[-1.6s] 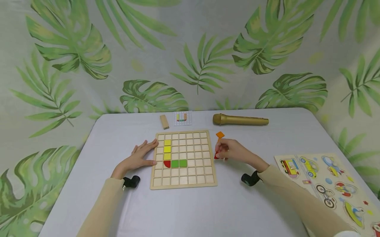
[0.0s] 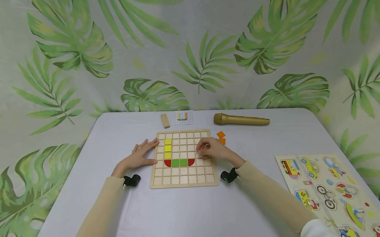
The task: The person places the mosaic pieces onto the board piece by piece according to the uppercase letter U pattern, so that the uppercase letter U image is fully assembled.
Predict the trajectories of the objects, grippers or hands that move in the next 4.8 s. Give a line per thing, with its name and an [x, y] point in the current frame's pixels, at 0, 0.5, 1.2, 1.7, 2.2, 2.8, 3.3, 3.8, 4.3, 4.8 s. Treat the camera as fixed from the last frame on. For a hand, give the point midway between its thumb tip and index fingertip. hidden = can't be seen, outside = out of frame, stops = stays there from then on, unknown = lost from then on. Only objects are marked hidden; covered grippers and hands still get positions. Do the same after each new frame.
orange square mosaic piece: [225, 150] [225, 150] [225, 150] [224, 151] [224, 153] [206, 150] [191, 154] stops
right hand: [200, 151] [222, 142] [229, 146] [227, 149] [226, 150] [208, 147] [193, 151] [193, 153] [198, 148] [220, 135]

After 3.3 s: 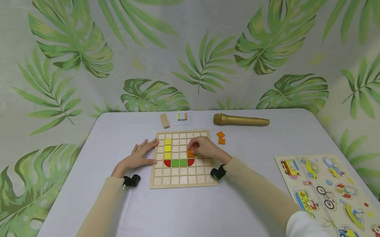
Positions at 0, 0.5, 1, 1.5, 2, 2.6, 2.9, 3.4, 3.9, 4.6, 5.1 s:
orange square mosaic piece: [222, 141] [222, 141] [222, 141] [222, 141] [222, 141] [222, 141] [222, 142] [208, 141] [192, 145] [190, 148] [190, 148]
right hand: [193, 151] [192, 153] [197, 148] [220, 135] [227, 136] [226, 141] [226, 141] [212, 139] [196, 143] [195, 146] [211, 134]

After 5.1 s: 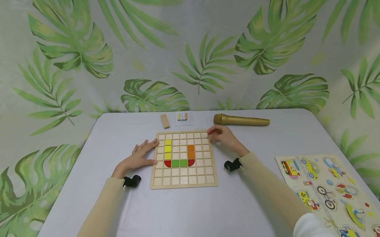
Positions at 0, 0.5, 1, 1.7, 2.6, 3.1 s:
orange square mosaic piece: [220, 135] [220, 135] [221, 136] [217, 137] [193, 139] hidden
right hand: [211, 135] [224, 132] [223, 135] [220, 134] [196, 137] unknown

